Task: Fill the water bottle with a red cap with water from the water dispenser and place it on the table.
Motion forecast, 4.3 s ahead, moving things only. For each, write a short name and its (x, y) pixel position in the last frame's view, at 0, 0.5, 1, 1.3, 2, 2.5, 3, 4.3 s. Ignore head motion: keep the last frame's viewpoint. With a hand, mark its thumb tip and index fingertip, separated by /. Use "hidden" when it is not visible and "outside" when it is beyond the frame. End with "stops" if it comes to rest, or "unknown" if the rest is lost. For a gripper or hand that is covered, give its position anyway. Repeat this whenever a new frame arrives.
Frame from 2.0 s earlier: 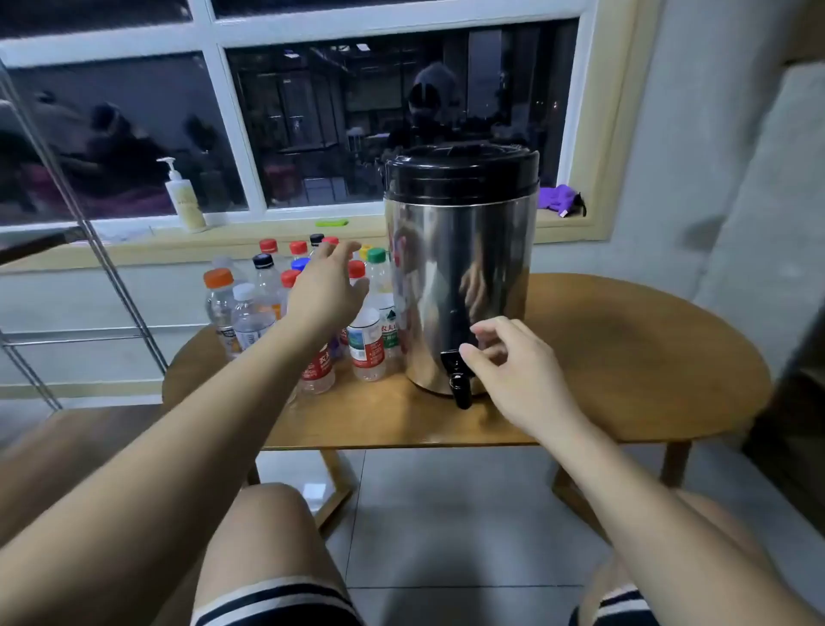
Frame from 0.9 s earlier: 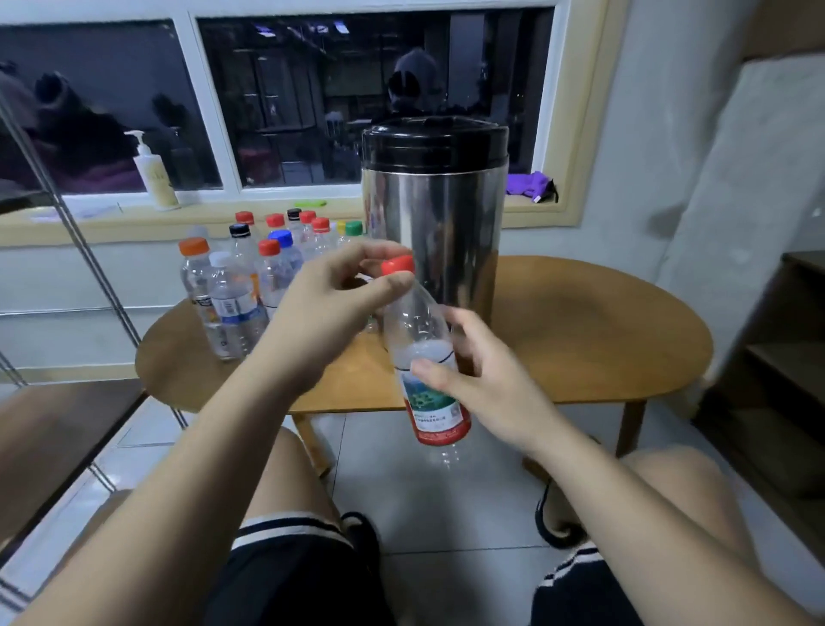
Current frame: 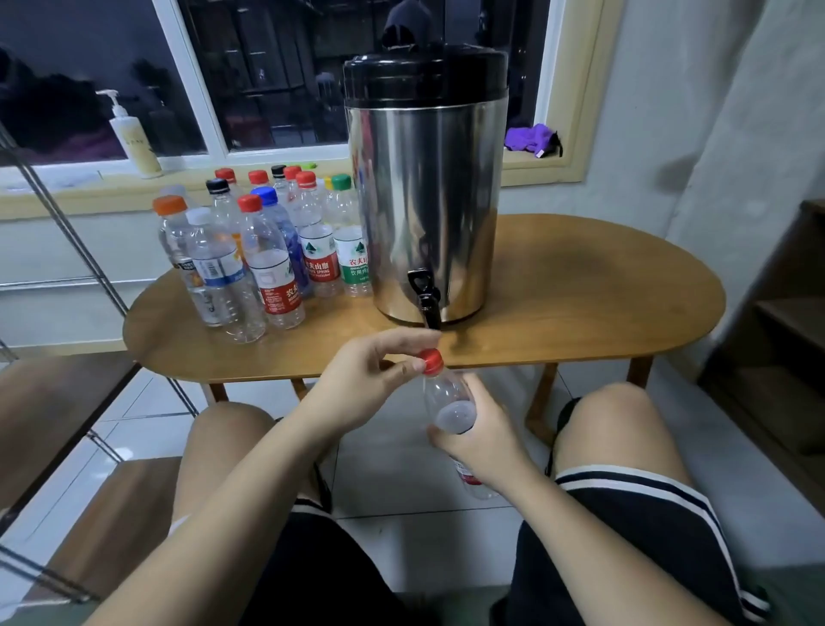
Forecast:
red-capped bottle with green picture label: (455, 419) (452, 412) (455, 361) (459, 359) (470, 418) (464, 424) (458, 425) (447, 420)
red bottle cap: (431, 361) (424, 362) (438, 288) (455, 284) (457, 350) (410, 364) hidden hidden
left hand: (423, 364)/(435, 335) (456, 360)/(418, 366) (430, 297)/(438, 289) (431, 308)/(441, 311) (406, 302)/(397, 307) (434, 383)/(432, 353) (404, 357)/(383, 347) (415, 312)/(424, 315)
right hand: (427, 430)/(442, 384) (426, 432)/(449, 380) (425, 365)/(440, 326) (431, 363)/(446, 328) (441, 425)/(458, 381) (438, 441)/(458, 398) (428, 424)/(456, 394) (422, 420)/(448, 390)

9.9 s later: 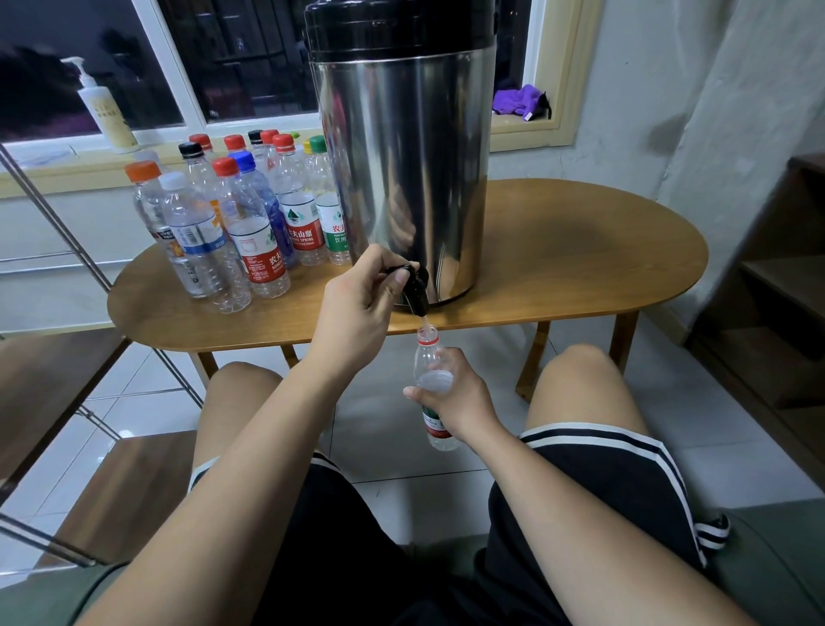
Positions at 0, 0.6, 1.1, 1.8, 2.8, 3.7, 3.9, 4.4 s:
left hand: (402, 272)/(400, 275) (402, 272)/(400, 275) (402, 272)/(401, 277) (401, 271)/(400, 276) (403, 270)/(401, 274) (403, 264)/(399, 273) (403, 263)/(399, 271) (405, 251)/(404, 257)

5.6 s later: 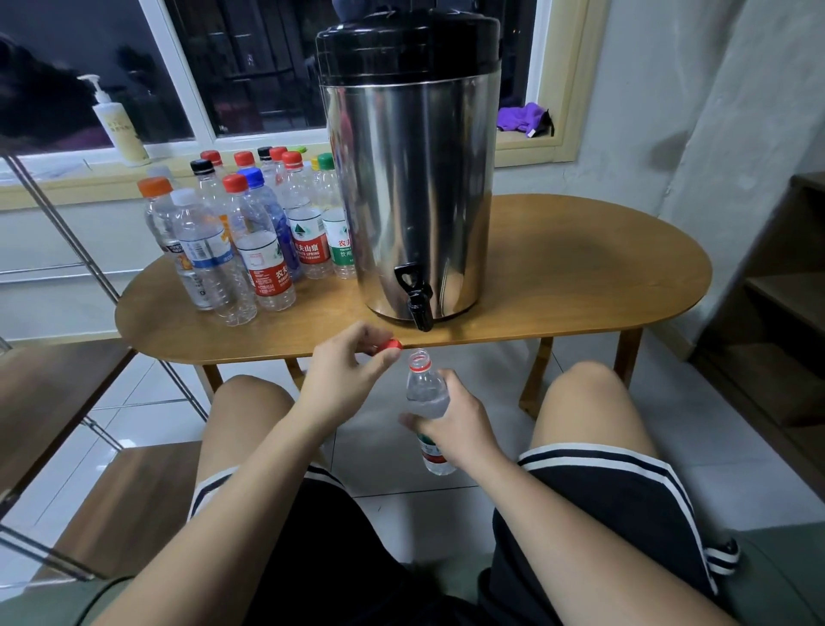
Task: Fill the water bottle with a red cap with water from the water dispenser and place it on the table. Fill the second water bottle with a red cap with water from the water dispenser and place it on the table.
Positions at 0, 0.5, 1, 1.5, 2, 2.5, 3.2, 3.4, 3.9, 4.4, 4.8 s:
red-capped bottle with green picture label: (429, 410) (422, 419) (422, 418) (422, 417) (430, 410) (439, 362) (564, 237) (573, 233) stops
red bottle cap: (392, 346) (398, 363) (402, 360) (396, 360) (398, 331) (398, 260) (576, 153) (589, 162) stops
left hand: (396, 348)/(391, 341) (420, 371)/(400, 362) (424, 373)/(402, 361) (422, 371)/(403, 365) (409, 341)/(418, 323) (409, 271)/(407, 259) (399, 280)/(405, 286) (401, 284)/(408, 286) (333, 253)/(336, 256) (244, 171)/(228, 144) (253, 189)/(250, 171)
right hand: (396, 413)/(425, 380) (391, 428)/(412, 387) (392, 425)/(412, 385) (391, 428)/(412, 384) (408, 421)/(408, 380) (405, 366)/(413, 318) (530, 228)/(562, 209) (540, 225)/(578, 208) (547, 270)/(594, 241) (475, 336)/(507, 313) (442, 352)/(465, 331)

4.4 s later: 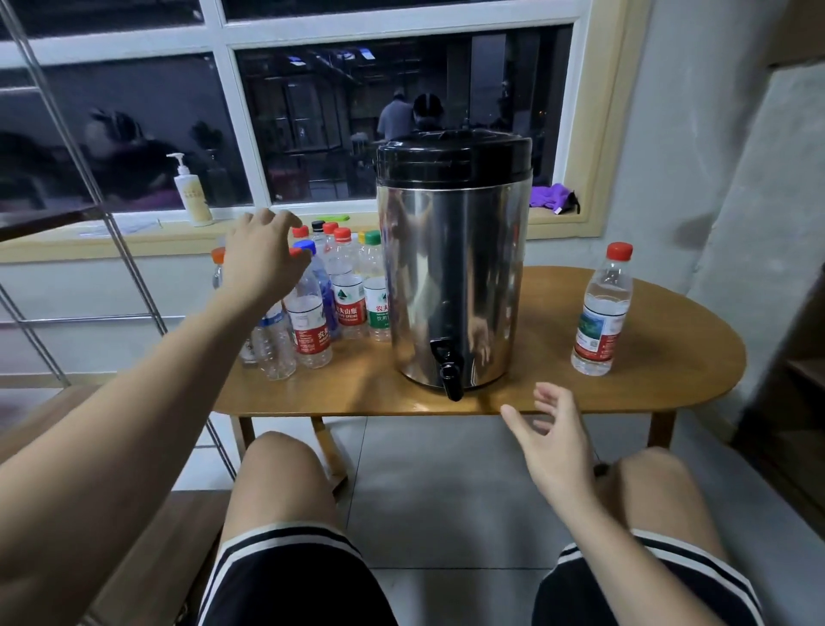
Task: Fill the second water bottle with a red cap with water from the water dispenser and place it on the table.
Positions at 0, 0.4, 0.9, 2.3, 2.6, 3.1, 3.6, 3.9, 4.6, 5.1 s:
red-capped bottle with red and white label: (305, 314) (310, 314) (336, 383) (451, 494) (465, 494) (463, 496) (478, 484) (468, 468) (466, 470) (465, 474)
red bottle cap: (297, 253) (306, 258) (299, 328) (415, 463) (433, 459) (430, 464) hidden hidden hidden hidden
left hand: (304, 248)/(294, 225) (309, 262)/(308, 247) (315, 335)/(313, 318) (432, 459)/(414, 472) (441, 478)/(443, 451) (438, 479)/(440, 445) (400, 426)/(414, 430) (408, 358)/(418, 348) (441, 352)/(440, 367) (440, 365)/(443, 372)
right hand: (505, 409)/(536, 388) (472, 423)/(494, 403) (432, 469)/(445, 446) (437, 524)/(455, 478) (444, 515)/(465, 468) (443, 517)/(464, 469) (452, 479)/(484, 446) (440, 458)/(473, 437) stops

